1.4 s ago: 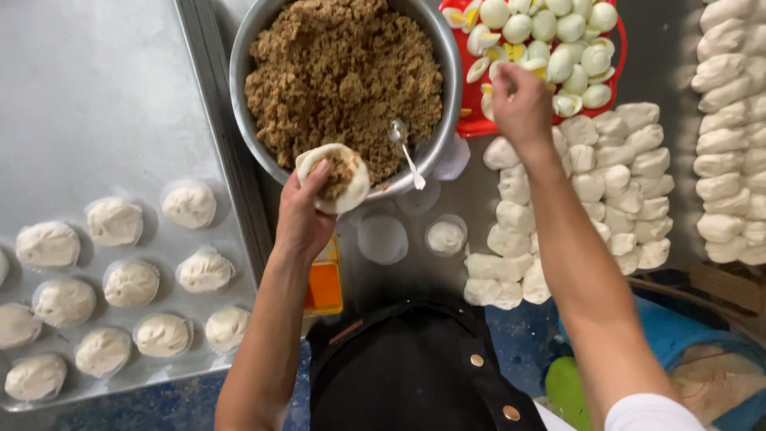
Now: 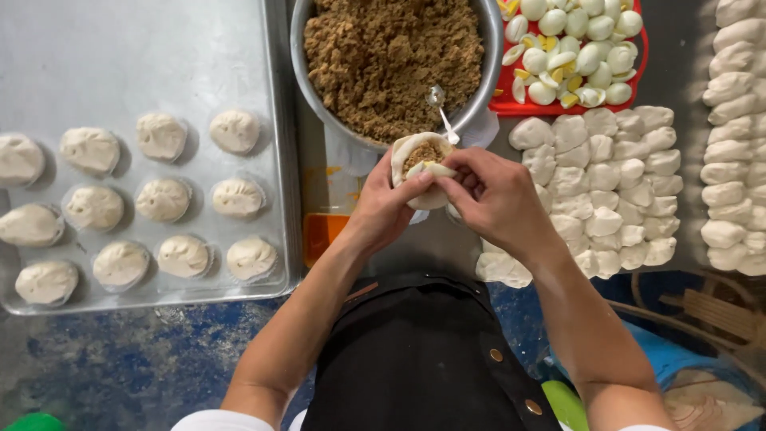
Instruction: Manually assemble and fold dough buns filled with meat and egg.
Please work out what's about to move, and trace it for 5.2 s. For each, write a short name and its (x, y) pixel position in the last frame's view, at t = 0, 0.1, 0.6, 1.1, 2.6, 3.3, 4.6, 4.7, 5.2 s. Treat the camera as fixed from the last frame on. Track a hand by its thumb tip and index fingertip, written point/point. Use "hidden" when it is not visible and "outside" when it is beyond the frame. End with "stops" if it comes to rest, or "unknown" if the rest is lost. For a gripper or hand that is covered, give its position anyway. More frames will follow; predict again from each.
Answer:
meat-filled dough bun: (423, 170) (426, 175) (434, 195) (445, 207) (453, 213) (440, 200) (440, 213) (440, 215) (436, 198)
boiled egg wedge: (432, 170) (434, 177) (437, 195) (441, 206) hidden hidden hidden hidden hidden
left hand: (426, 174)/(427, 140) (429, 180)/(430, 145) (433, 195)/(435, 157) (434, 208)/(444, 163) (447, 207)/(467, 184) (439, 199)/(442, 158) (409, 237)/(443, 184) (411, 228)/(449, 185) (397, 192)/(457, 171)
right hand: (438, 183)/(446, 165) (448, 189)/(451, 171) (469, 199)/(469, 180) (464, 205)/(461, 180) (459, 218)/(474, 204) (448, 214)/(467, 193) (461, 220)/(464, 187) (462, 220)/(464, 201) (460, 203)/(464, 186)

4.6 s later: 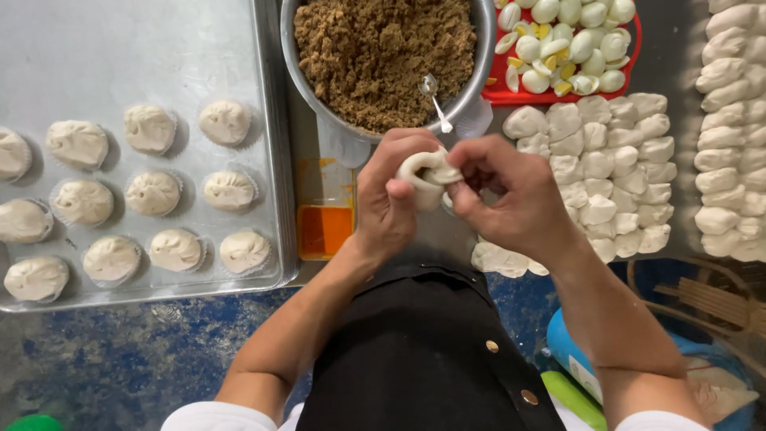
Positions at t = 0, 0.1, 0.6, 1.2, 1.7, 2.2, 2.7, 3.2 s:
left hand: (394, 195)/(429, 148) (396, 186)/(435, 150) (382, 151)/(444, 137) (390, 149)/(440, 141) (400, 142)/(439, 158) (406, 159)/(443, 169) (368, 126)/(441, 124) (331, 138)/(327, 118)
right hand: (449, 186)/(451, 153) (451, 188)/(451, 167) (449, 174)/(452, 156) (440, 176)/(451, 148) (436, 184)/(441, 170) (439, 187)/(441, 173) (424, 213)/(445, 134) (431, 196)/(439, 167)

